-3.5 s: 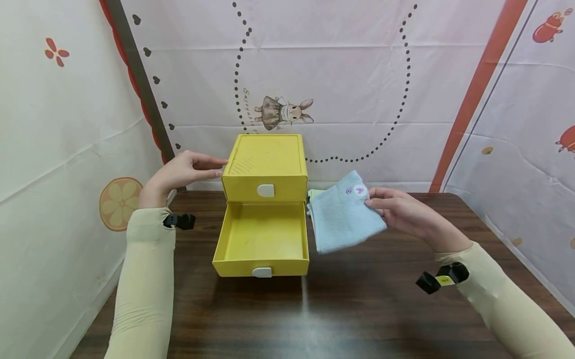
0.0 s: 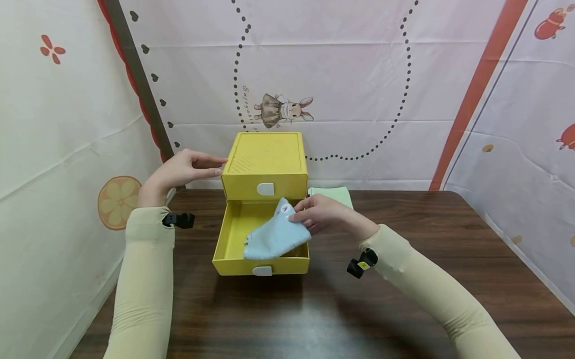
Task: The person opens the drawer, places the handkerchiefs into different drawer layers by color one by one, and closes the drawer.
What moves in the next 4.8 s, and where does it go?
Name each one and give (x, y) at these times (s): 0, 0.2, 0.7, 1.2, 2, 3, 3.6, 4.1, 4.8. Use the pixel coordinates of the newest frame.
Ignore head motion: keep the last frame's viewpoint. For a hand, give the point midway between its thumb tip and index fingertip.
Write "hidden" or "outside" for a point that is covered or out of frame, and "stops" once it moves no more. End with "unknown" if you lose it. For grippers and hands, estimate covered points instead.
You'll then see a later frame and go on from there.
light blue handkerchief: (278, 234) (277, 235) (267, 234) stops
right hand: (287, 220) (289, 221) (281, 223) (279, 230) (281, 228) (279, 232) (284, 227) (285, 232) (285, 251)

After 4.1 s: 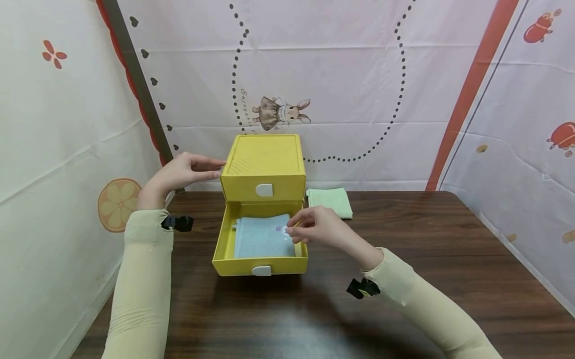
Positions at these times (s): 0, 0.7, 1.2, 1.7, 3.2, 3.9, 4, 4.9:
yellow drawer with white handle: (260, 259) (260, 259) (260, 259) (260, 259) (260, 255) (261, 247) (261, 246) (263, 234)
right hand: (284, 232) (284, 250) (280, 266) (273, 280) (264, 280) (263, 267) (263, 265) (265, 251)

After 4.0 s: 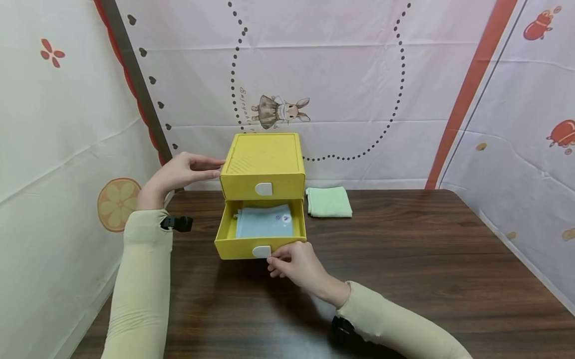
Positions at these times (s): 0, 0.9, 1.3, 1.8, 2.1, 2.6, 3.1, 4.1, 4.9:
yellow drawer with white handle: (261, 244) (263, 232) (263, 228) (263, 223) (263, 221) (264, 217) (264, 214) (264, 209) (264, 209)
right hand: (263, 264) (264, 250) (264, 245) (264, 238) (265, 235) (265, 230) (265, 226) stops

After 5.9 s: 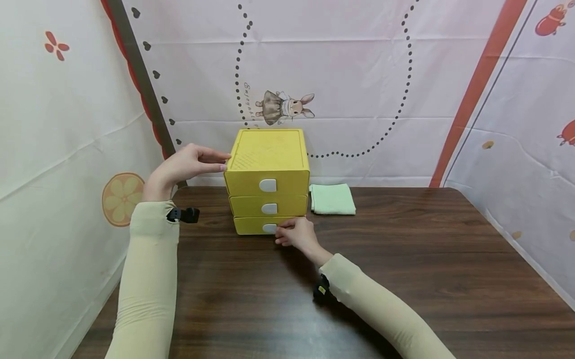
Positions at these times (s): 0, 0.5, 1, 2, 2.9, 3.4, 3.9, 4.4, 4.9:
yellow drawer with white handle: (269, 226) (268, 226) (267, 226) (268, 233) (266, 238) (265, 241) (265, 247) (265, 251) (266, 255)
right hand: (272, 230) (271, 234) (271, 234) (271, 246) (270, 256) (270, 261) (270, 269) (269, 274) (271, 281)

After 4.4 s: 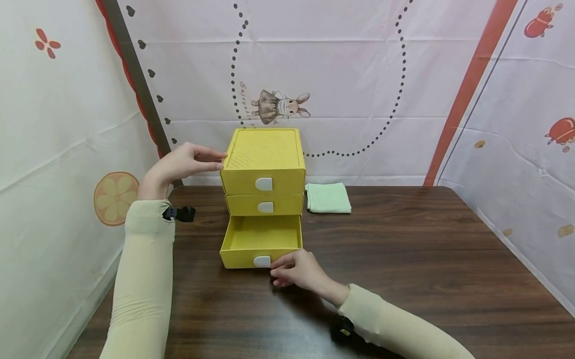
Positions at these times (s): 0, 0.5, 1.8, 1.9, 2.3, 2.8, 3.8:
yellow drawer with white handle: (261, 248) (263, 253) (263, 260) stops
right hand: (266, 272) (268, 279) (268, 291) (269, 293) (271, 295) (276, 295) (309, 281)

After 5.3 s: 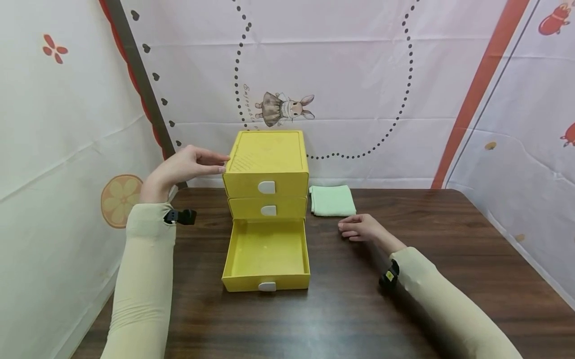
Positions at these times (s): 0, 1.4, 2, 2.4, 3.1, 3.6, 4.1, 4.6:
right hand: (337, 225) (352, 200) (349, 202) (347, 204) (349, 205) (347, 199) (342, 195) (343, 194)

